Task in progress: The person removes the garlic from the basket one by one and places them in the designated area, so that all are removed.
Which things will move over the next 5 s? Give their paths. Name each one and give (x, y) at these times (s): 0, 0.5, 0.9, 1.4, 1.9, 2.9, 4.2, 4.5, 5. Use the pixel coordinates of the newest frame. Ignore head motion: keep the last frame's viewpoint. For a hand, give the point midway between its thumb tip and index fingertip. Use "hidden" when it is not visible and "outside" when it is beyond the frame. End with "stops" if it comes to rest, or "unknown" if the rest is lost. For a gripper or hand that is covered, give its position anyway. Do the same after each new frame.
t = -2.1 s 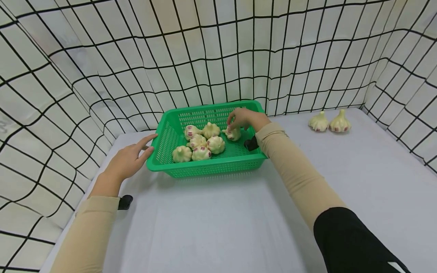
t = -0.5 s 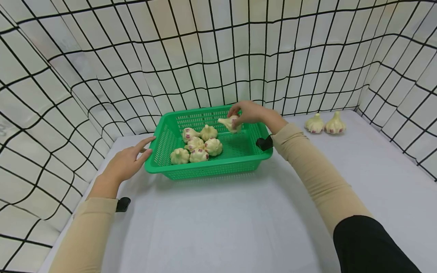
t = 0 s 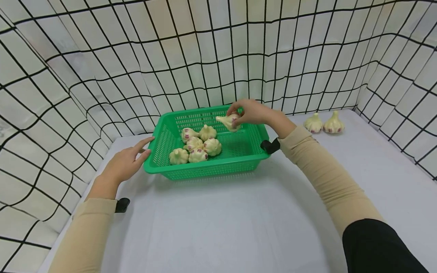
white garlic bulb: (231, 122) (234, 119) (242, 116) (257, 115) (274, 113) (313, 109) (354, 117) (355, 119) (357, 120)
right hand: (221, 122) (227, 119) (237, 116) (252, 117) (269, 117) (306, 113) (342, 115) (345, 116) (347, 117)

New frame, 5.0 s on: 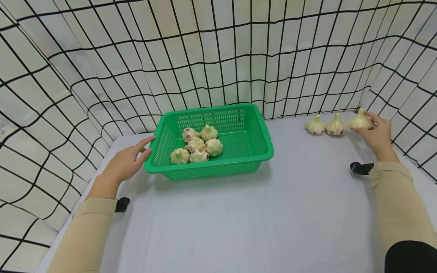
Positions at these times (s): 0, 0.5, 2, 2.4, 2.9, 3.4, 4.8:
right hand: (350, 118) (350, 121) (355, 125) (367, 123) (368, 111) (344, 104) (262, 120)

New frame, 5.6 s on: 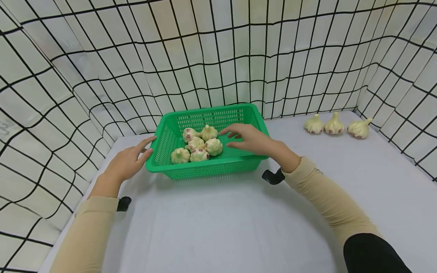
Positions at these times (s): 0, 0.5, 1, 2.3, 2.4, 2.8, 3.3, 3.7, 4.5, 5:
purple-streaked white garlic bulb: (199, 155) (199, 155) (199, 154) (199, 155) (200, 155) (199, 155) (200, 153) (206, 148) (221, 134) (236, 132)
right hand: (215, 141) (197, 146) (193, 150) (191, 153) (191, 153) (191, 154) (193, 152) (198, 147) (215, 134) (229, 132)

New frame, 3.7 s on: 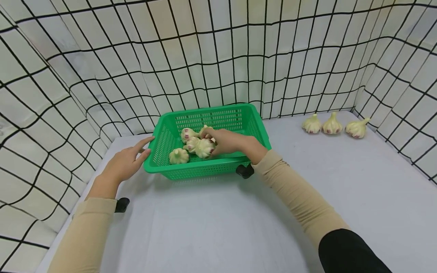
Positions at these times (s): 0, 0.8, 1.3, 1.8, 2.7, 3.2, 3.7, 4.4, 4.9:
purple-streaked white garlic bulb: (205, 148) (220, 134) (235, 132) (256, 128) (297, 130) (315, 134) (324, 136) stops
right hand: (197, 148) (214, 134) (227, 132) (247, 128) (287, 129) (302, 132) (311, 135) stops

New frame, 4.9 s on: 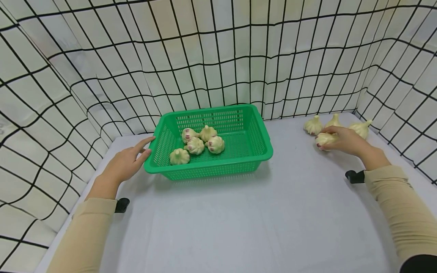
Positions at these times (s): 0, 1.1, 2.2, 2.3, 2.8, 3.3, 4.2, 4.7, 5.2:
right hand: (311, 139) (310, 139) (312, 129) (310, 127) (286, 117) (257, 110) (215, 107) (204, 130) (202, 142)

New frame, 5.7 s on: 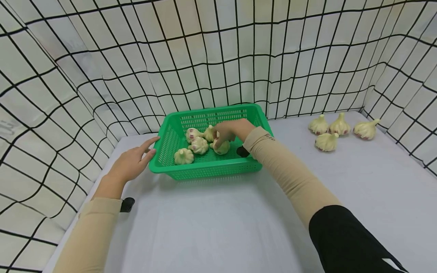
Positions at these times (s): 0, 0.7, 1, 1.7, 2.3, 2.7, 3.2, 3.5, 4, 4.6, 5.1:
purple-streaked white garlic bulb: (221, 146) (223, 140) (222, 136) (229, 126) (244, 123) (260, 124) (283, 122) (298, 123) (320, 121) (340, 123) (352, 127)
right hand: (206, 144) (208, 138) (209, 136) (219, 127) (237, 125) (254, 126) (277, 126) (290, 126) (312, 122) (330, 124) (342, 129)

